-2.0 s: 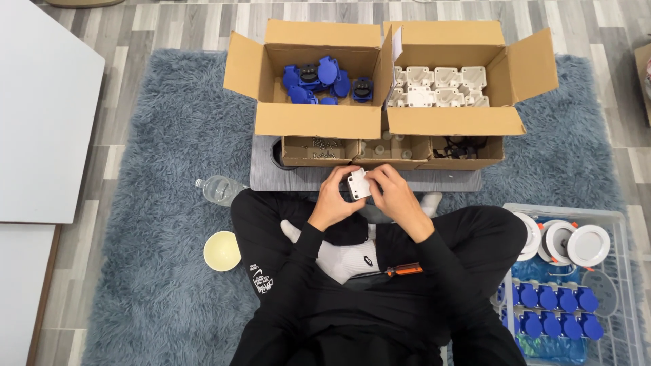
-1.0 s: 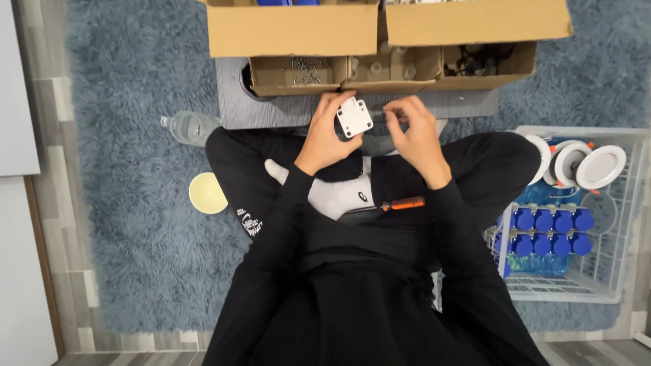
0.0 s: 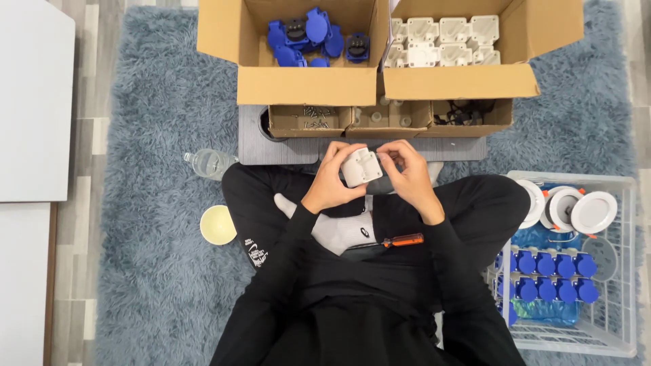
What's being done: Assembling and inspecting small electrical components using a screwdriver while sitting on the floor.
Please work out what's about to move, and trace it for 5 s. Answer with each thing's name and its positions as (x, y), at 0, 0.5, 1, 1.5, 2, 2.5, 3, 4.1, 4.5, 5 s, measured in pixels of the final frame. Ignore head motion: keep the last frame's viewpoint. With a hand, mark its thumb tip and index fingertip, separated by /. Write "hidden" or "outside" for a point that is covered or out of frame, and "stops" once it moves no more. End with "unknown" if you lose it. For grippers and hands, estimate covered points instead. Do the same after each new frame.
white plastic socket housing: (361, 167) (353, 175) (352, 188) (349, 196) (356, 199) stops
left hand: (365, 187)/(364, 145) (362, 183)/(346, 159) (360, 208)/(351, 177) (336, 191)/(345, 176) (350, 208)/(348, 177) (357, 219)/(354, 185) (355, 224)/(351, 181) (351, 213)/(352, 183) (352, 215)/(353, 185) (356, 218)/(356, 186)
right hand: (383, 155)/(379, 151) (382, 150)/(379, 149) (374, 180)/(364, 170) (355, 213)/(354, 190) (359, 212)/(360, 182) (362, 210)/(361, 186) (364, 212)/(364, 181) (360, 215)/(361, 185) (361, 215)/(360, 184) (362, 221)/(363, 184)

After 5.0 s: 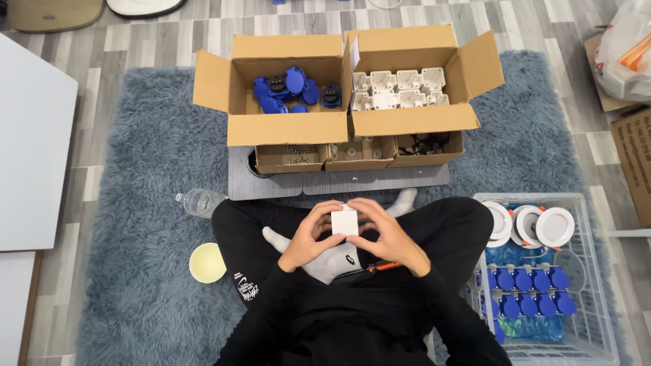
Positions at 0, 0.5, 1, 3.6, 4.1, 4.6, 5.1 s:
white plastic socket housing: (345, 223) (428, 82) (442, 65) (431, 57) stops
white socket with blue cover: (495, 331) hidden hidden hidden (340, 208) (313, 184) (316, 181)
left hand: (345, 237)/(343, 209) (348, 229)/(351, 211) (345, 233)/(348, 221) (355, 236)/(355, 223) (338, 216)/(332, 186) (317, 194)/(309, 168) (311, 183)/(315, 168)
right hand: (350, 239)/(348, 205) (424, 101)/(440, 65) (434, 73)/(447, 55) unknown

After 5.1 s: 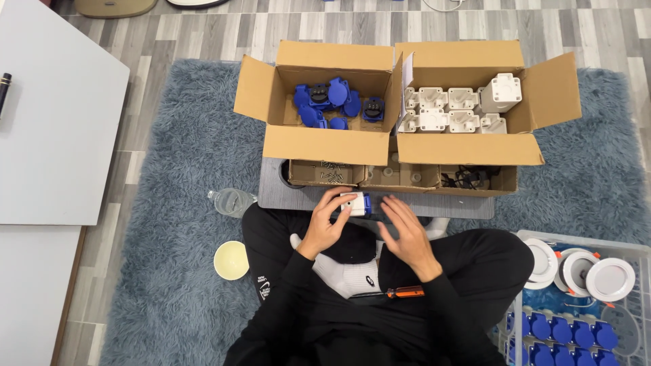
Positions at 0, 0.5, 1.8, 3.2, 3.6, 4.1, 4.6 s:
left hand: (351, 209)/(357, 195) (359, 209)/(351, 204) stops
right hand: (378, 221)/(381, 203) (346, 220)/(354, 193) stops

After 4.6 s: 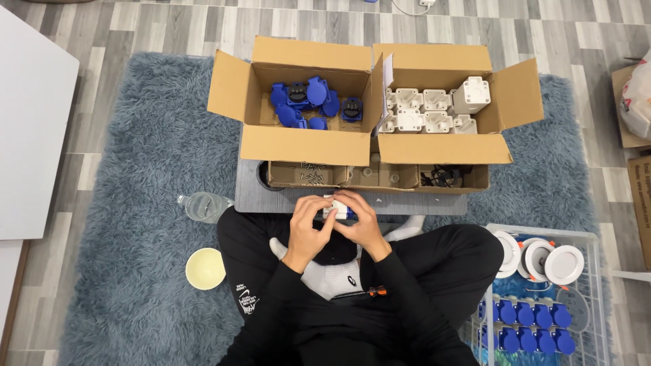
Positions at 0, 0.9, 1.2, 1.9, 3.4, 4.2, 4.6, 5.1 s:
orange-handled screwdriver: (373, 292) (373, 292) (373, 292) (373, 292) (405, 256) (419, 226) stops
left hand: (336, 209)/(333, 204) (325, 212)/(341, 202) (335, 209)/(338, 203) (388, 218)/(386, 209) (375, 255)/(376, 239) (351, 214)/(356, 198) stops
right hand: (327, 218)/(334, 196) (326, 219)/(333, 196) (326, 219)/(333, 197) (326, 230)/(332, 200) (417, 263)/(412, 252) (440, 228)/(434, 222) (438, 226)/(431, 222) (437, 222)/(427, 224)

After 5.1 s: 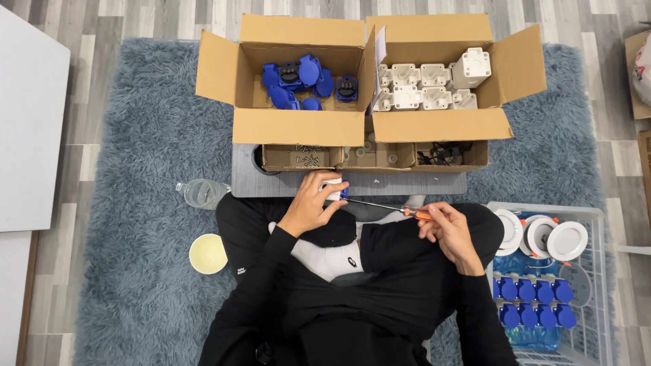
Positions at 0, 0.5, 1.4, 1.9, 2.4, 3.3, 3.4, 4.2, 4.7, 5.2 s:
orange-handled screwdriver: (410, 211) (411, 214) (412, 215) (406, 216) (407, 218) (411, 220) (411, 219) (415, 217) (420, 214) (425, 209)
left hand: (346, 202)/(348, 185) (346, 201)/(348, 186) (342, 203)/(348, 187) (337, 204)/(344, 188) (338, 205)/(344, 190) (341, 205)/(345, 190) (341, 204)/(345, 190) (342, 203)/(345, 189) (345, 201)/(349, 194) (314, 175)/(316, 176)
right hand: (434, 207)/(424, 209) (430, 210)/(424, 210) (431, 202)/(420, 200) (427, 202)/(417, 198) (425, 201)/(415, 198) (429, 206)/(421, 203) (427, 209)/(422, 204) (432, 207)/(428, 198) (439, 206)/(433, 200) (447, 204)/(439, 197)

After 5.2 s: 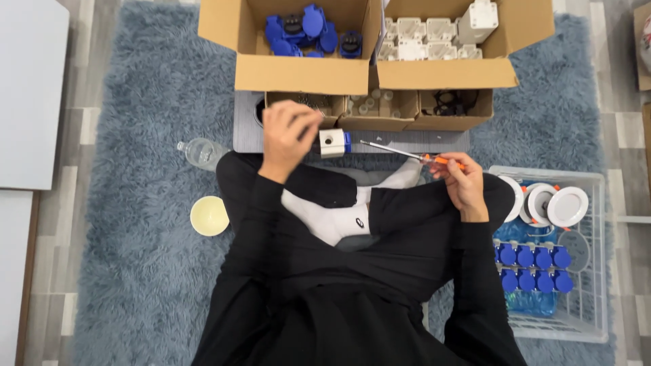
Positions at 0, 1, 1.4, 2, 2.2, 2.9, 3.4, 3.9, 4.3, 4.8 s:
orange-handled screwdriver: (429, 159) (424, 156) (422, 158) (417, 160) (416, 160) stops
left hand: (318, 118)/(320, 118) (345, 154)/(346, 126) (342, 159)/(351, 144) (350, 152)/(349, 149) (349, 152)/(349, 147) (351, 152)/(349, 145) (351, 150)/(349, 143) (349, 152)/(352, 138) (344, 155)/(352, 137) (344, 154)/(352, 138)
right hand: (451, 159)/(442, 153) (451, 157)/(442, 150) (450, 155)/(440, 151) (444, 158)/(434, 153) (443, 157)/(433, 154) (443, 155)/(429, 159) (428, 163)/(421, 165) (436, 156)/(421, 154) (426, 163)/(425, 154) (427, 162)/(423, 154)

